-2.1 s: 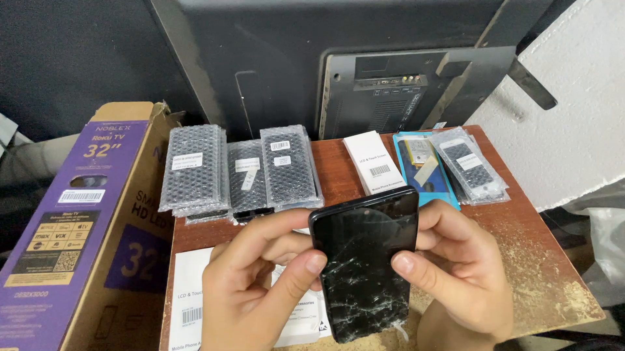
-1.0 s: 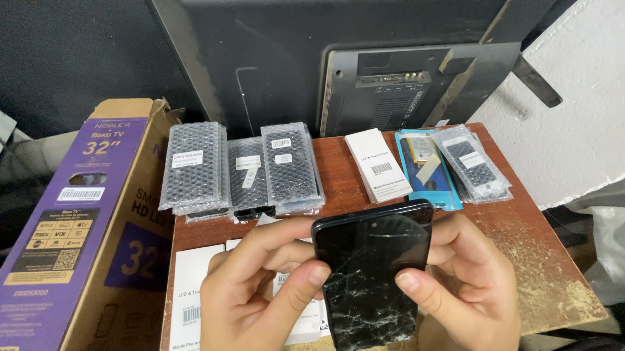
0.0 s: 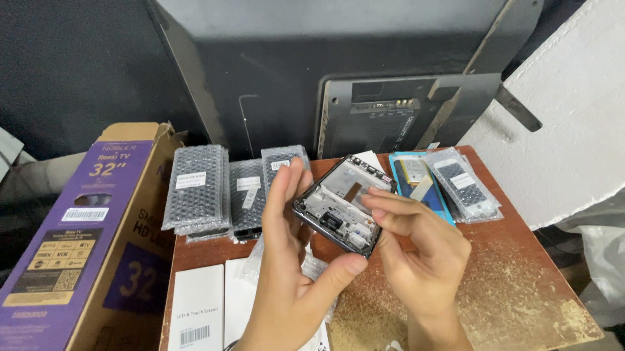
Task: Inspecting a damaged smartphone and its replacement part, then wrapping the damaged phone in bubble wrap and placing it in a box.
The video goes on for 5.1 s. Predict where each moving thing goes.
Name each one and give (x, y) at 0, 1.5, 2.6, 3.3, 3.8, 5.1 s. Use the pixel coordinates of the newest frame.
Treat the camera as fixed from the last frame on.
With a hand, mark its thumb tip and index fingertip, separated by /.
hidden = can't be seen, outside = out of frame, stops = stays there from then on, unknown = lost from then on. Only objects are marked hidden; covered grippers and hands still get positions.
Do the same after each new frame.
cracked black smartphone with exposed back: (345, 205) (332, 244) (330, 245) (312, 273) (315, 272) (351, 256)
left hand: (358, 257)/(288, 171) (320, 238)/(306, 176) (317, 240)/(278, 174) (312, 237)/(293, 251) (301, 237)/(292, 249) (346, 248)/(311, 180)
right hand: (383, 218)/(373, 221) (361, 246)/(361, 244) (379, 242)/(367, 214) (353, 266)/(352, 220) (354, 263)/(351, 216) (396, 252)/(395, 205)

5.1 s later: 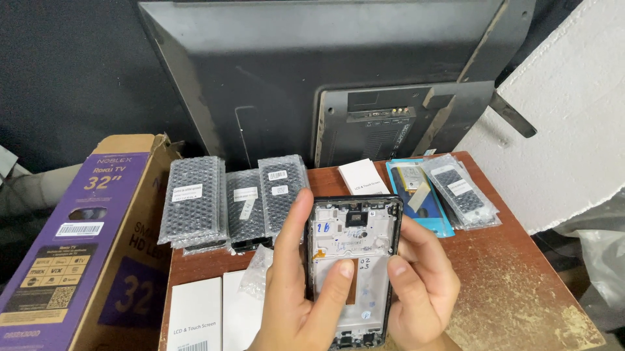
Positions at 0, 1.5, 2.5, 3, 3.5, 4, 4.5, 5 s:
cracked black smartphone with exposed back: (352, 271) (232, 249) (302, 247) (309, 254) (335, 263) (349, 265) (346, 264) (349, 259)
empty clear bubble wrap sleeve: (269, 276) (322, 288) (346, 258) (311, 263) (251, 270) stops
left hand: (347, 265)/(309, 195) (233, 257)/(101, 238) (298, 246)/(228, 192) (284, 259)/(245, 194) (314, 288)/(272, 191) (327, 293)/(284, 198) (321, 287)/(284, 198) (321, 270)/(283, 194)
right hand: (398, 265)/(395, 216) (323, 277)/(316, 263) (335, 236)/(318, 235) (359, 251)/(332, 241) (362, 276)/(347, 255) (374, 281)/(365, 268) (372, 284)/(365, 264) (374, 278)/(374, 267)

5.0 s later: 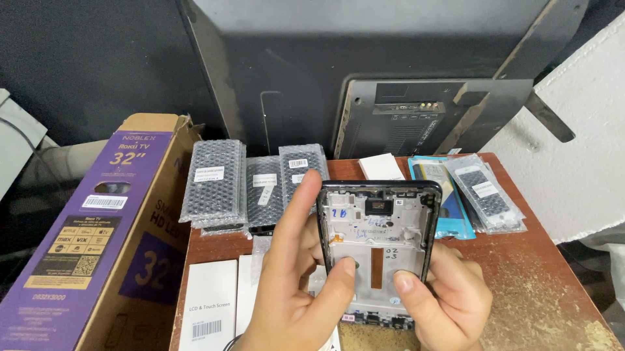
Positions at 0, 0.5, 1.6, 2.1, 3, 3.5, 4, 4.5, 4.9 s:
cracked black smartphone with exposed back: (376, 253) (376, 255) (383, 243) (375, 242) (369, 247) (366, 246) (363, 245) stops
left hand: (350, 263)/(315, 180) (355, 267)/(313, 184) (349, 265)/(316, 184) (342, 258)/(309, 188) (338, 255)/(305, 187) (334, 255)/(303, 186) (332, 251)/(303, 181) stops
right hand: (399, 275)/(398, 264) (394, 281)/(401, 278) (412, 260)/(402, 242) (401, 260)/(390, 236) (392, 265)/(379, 246) (388, 263)/(376, 247) (386, 259)/(372, 242) (383, 258)/(369, 240) (381, 259)/(365, 238)

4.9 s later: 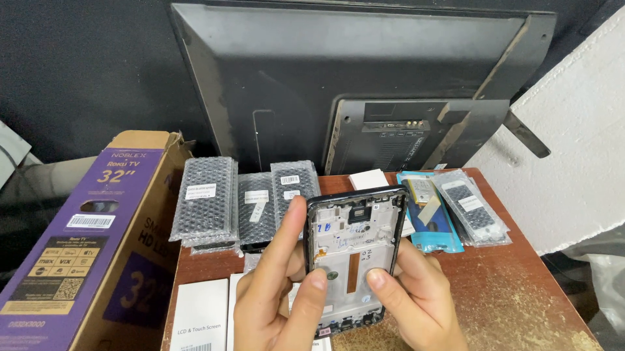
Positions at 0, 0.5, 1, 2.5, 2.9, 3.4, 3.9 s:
cracked black smartphone with exposed back: (353, 261) (350, 261) (366, 229) (383, 208) (394, 204) (404, 203) (396, 183)
left hand: (323, 272)/(297, 203) (320, 269)/(297, 200) (320, 249)/(296, 184) (383, 310)/(379, 280) (381, 280)/(368, 280) (397, 288)/(389, 280) (404, 272)/(397, 268)
right hand: (374, 275)/(358, 255) (369, 276)/(356, 260) (390, 244)/(385, 217) (405, 223)/(398, 204) (410, 227)/(413, 200) (431, 236)/(421, 200) (452, 234)/(387, 193)

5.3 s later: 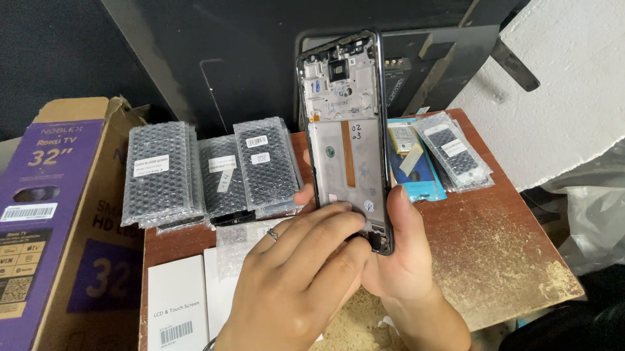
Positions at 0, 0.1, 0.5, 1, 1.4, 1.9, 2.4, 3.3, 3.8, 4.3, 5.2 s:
cracked black smartphone with exposed back: (347, 144) (345, 144) (348, 139) (347, 144) (334, 148) (353, 149) (403, 134) (445, 154) (412, 170) (368, 164) (387, 157)
left hand: (358, 246)/(359, 251) (356, 245)/(356, 247) (362, 232)/(365, 236) (367, 255)/(371, 242) (352, 246)/(357, 245) (352, 257)/(355, 252) (360, 261)/(352, 273) outside (368, 292)/(372, 284) (346, 265)/(347, 270) (338, 237)/(339, 257)
right hand: (404, 192)/(314, 189) (403, 191)/(313, 189) (410, 183)/(345, 162) (410, 185)/(327, 158) (385, 186)/(320, 164) (405, 193)/(325, 167) (466, 184)/(373, 132) (536, 218)/(411, 153) (509, 219)/(378, 161) (445, 201)/(341, 175) (451, 194)/(352, 169)

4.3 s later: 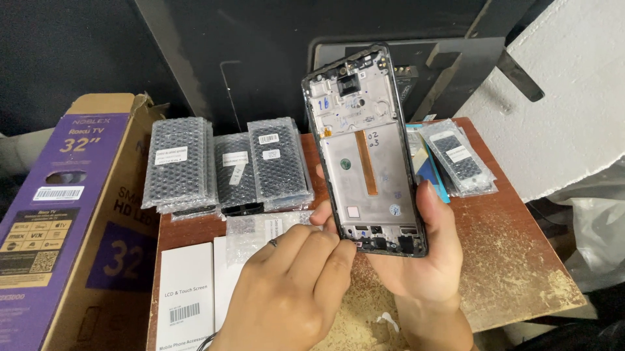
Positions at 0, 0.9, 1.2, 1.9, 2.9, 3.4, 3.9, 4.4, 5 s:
cracked black smartphone with exposed back: (364, 153) (382, 149) (386, 150) (389, 151) (520, 192) (531, 203) (515, 206) (509, 208) (426, 191)
empty clear bubble wrap sleeve: (270, 236) (270, 236) (270, 236) (270, 236) (270, 236) (270, 236) (270, 236) (273, 235) (308, 237)
left hand: (341, 242)/(342, 248) (335, 218)/(335, 236) (345, 241)/(343, 239) (334, 234)/(330, 245) outside (325, 282)/(336, 280) (319, 280)/(282, 291) (311, 255)/(326, 215) (341, 276)/(319, 163)
right hand: (431, 187)/(341, 164) (438, 183)/(350, 159) (446, 182)/(343, 167) (447, 182)/(349, 163) (567, 296)/(503, 142) (553, 322)/(494, 132) (546, 330)/(496, 134) (525, 296)/(515, 151) (421, 268)/(394, 132)

